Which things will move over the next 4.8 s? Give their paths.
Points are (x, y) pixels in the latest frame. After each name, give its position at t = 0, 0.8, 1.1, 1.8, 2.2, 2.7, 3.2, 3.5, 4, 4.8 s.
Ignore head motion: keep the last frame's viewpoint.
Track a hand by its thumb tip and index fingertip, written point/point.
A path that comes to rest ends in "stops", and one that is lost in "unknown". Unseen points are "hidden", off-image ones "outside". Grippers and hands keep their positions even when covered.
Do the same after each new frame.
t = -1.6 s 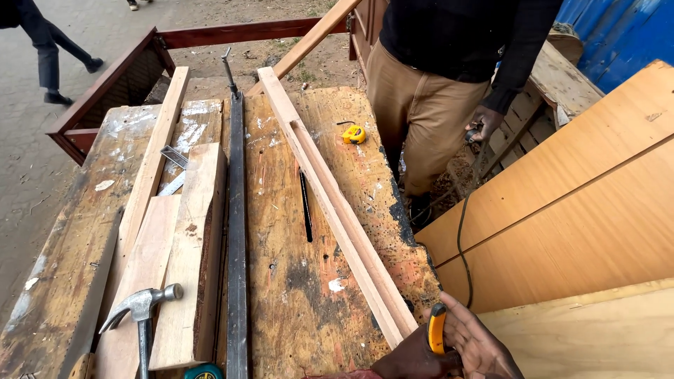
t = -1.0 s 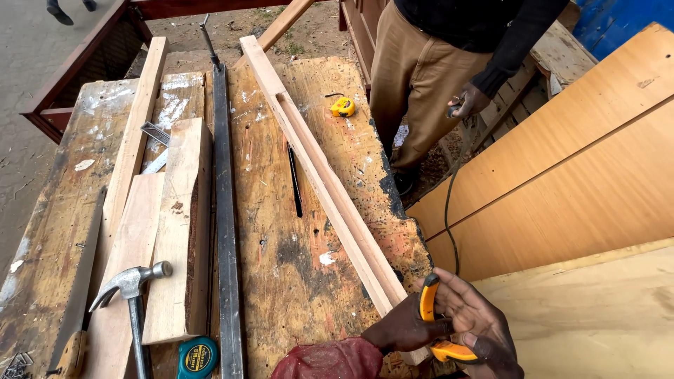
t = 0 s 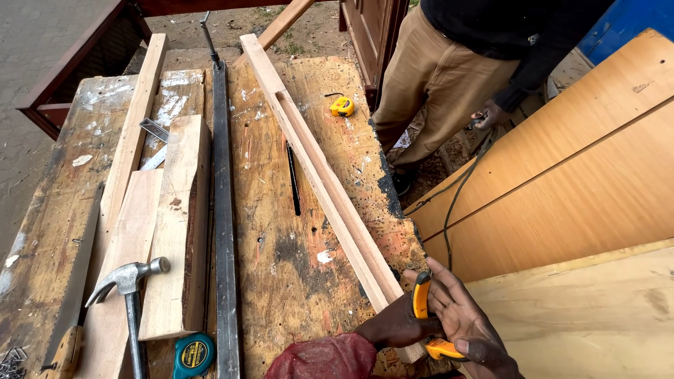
left hand: (444, 325)/(443, 323) (450, 329)/(447, 326) (451, 330)/(452, 322) (446, 331)/(448, 328) (449, 330)/(449, 318) (446, 330)/(448, 325) (446, 328)/(452, 322) (448, 331)/(454, 323) (447, 330)/(458, 323) (454, 329)/(451, 319)
right hand: (457, 344)/(428, 260) (456, 347)/(419, 272) (459, 342)/(428, 273) (465, 344)/(445, 301) (463, 343)/(443, 312) (465, 345)/(437, 319) stops

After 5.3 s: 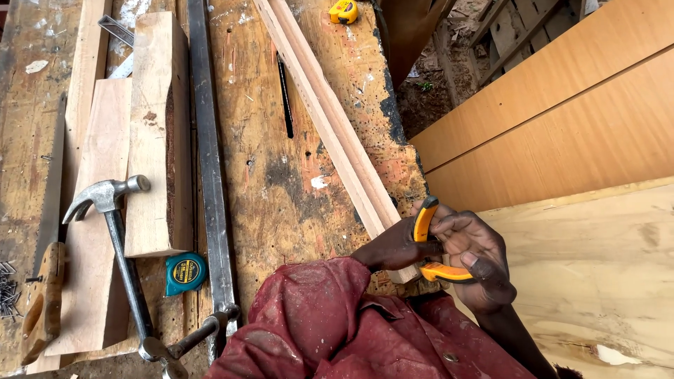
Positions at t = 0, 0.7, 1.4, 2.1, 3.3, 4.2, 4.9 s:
pliers with orange and black handles: (430, 254) (431, 251) (433, 253) (442, 256) (428, 264) stops
left hand: (442, 250)/(447, 244) (442, 247)/(446, 245) (449, 244)/(450, 244) (403, 254)/(418, 236) (414, 303)/(407, 252) (420, 286)/(404, 254) (422, 286)/(406, 254)
right hand: (466, 260)/(437, 231) (471, 249)/(444, 217) (472, 265)/(442, 233) (485, 268)/(465, 256) (469, 288)/(445, 252) (453, 291)/(435, 245) (457, 289)/(451, 268)

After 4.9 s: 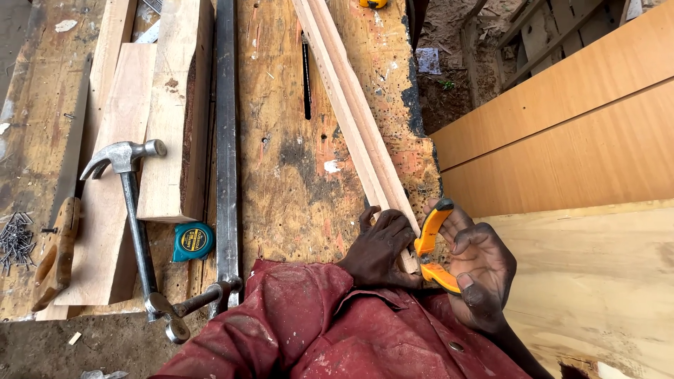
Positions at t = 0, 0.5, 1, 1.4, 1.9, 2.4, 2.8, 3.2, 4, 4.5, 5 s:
pliers with orange and black handles: (431, 254) (433, 254) (434, 253) (430, 259) (429, 264) (433, 269) (438, 253) (436, 258) (443, 255) (454, 256) (451, 268)
left hand: (423, 277)/(411, 243) (424, 278)/(413, 243) (429, 279)/(412, 242) (423, 279)/(412, 242) (423, 279)/(409, 242) (422, 278)/(406, 246) (425, 276)/(408, 247) (424, 280)/(411, 241) (425, 273)/(409, 246) (423, 282)/(410, 251) (411, 255)/(411, 253)
right hand: (461, 277)/(457, 256) (464, 281)/(458, 257) (458, 272)/(445, 236) (454, 281)/(442, 256) (459, 290)/(454, 282) (465, 318)/(453, 302) (478, 280)/(460, 250) (472, 284)/(460, 270) (490, 286)/(474, 251) (520, 292)/(507, 290) (469, 248)/(458, 253)

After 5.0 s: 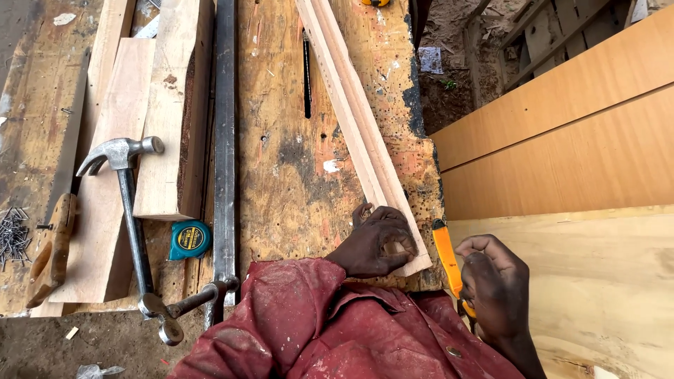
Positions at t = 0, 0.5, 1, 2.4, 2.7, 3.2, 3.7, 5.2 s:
pliers with orange and black handles: (452, 273) (436, 271) (437, 279) stops
left hand: (412, 258)/(411, 256) (406, 254)/(410, 256) (413, 246)/(409, 247) (409, 248)/(406, 247) (406, 250)/(405, 251) (411, 262)/(411, 261) (419, 256)/(407, 257) (409, 244)/(421, 231)
right hand: (471, 252)/(460, 257) (425, 255)/(422, 253) stops

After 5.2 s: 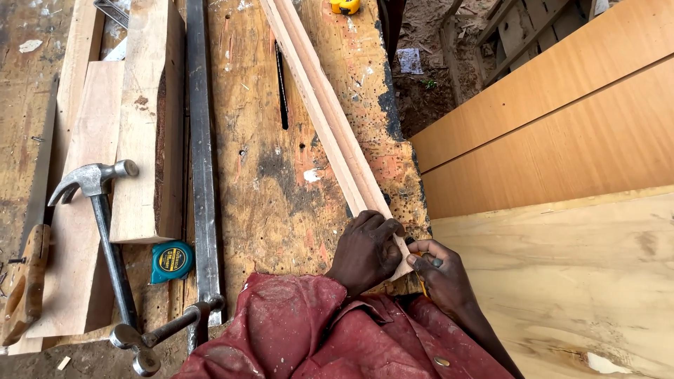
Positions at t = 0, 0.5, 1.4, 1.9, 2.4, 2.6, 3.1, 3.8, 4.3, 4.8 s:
pliers with orange and black handles: (422, 278) (419, 277) (420, 278) (421, 279) (420, 278) (420, 278) (432, 276) (438, 258) (406, 261) (403, 259)
left hand: (390, 248)/(401, 234) (391, 240)/(397, 241) (387, 247)/(394, 235) (396, 249)/(404, 244) (392, 248)/(399, 249) (393, 246)/(396, 245) (386, 247)/(395, 249) (394, 287)/(394, 254) (393, 289)/(394, 249) (408, 285)/(406, 231)
right hand: (409, 257)/(407, 252) (410, 258)/(407, 253) (409, 258)/(408, 253) (410, 258)/(408, 253) (409, 258)/(407, 254) (409, 258)/(407, 253) (436, 252)/(432, 243) (505, 263)/(504, 245) (434, 285)/(423, 274) (426, 294)/(417, 298)

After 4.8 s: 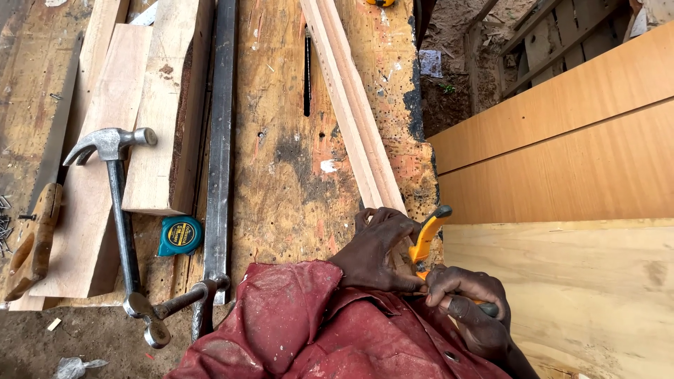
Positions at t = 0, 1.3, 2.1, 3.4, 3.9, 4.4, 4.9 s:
pliers with orange and black handles: (423, 261) (427, 285) (420, 267) (427, 278) (429, 281) (429, 279) (434, 284)
left hand: (422, 288)/(425, 233) (501, 232)/(454, 240) (462, 199)/(442, 229) (483, 224)/(446, 238) (487, 228)/(449, 239) (482, 224)/(446, 236) (493, 236)/(451, 247)
right hand: (445, 299)/(434, 302) (468, 321)/(450, 324) (445, 296)/(433, 297) (462, 312)/(442, 315) (469, 319)/(450, 329) (464, 316)/(446, 328) (475, 324)/(454, 334)

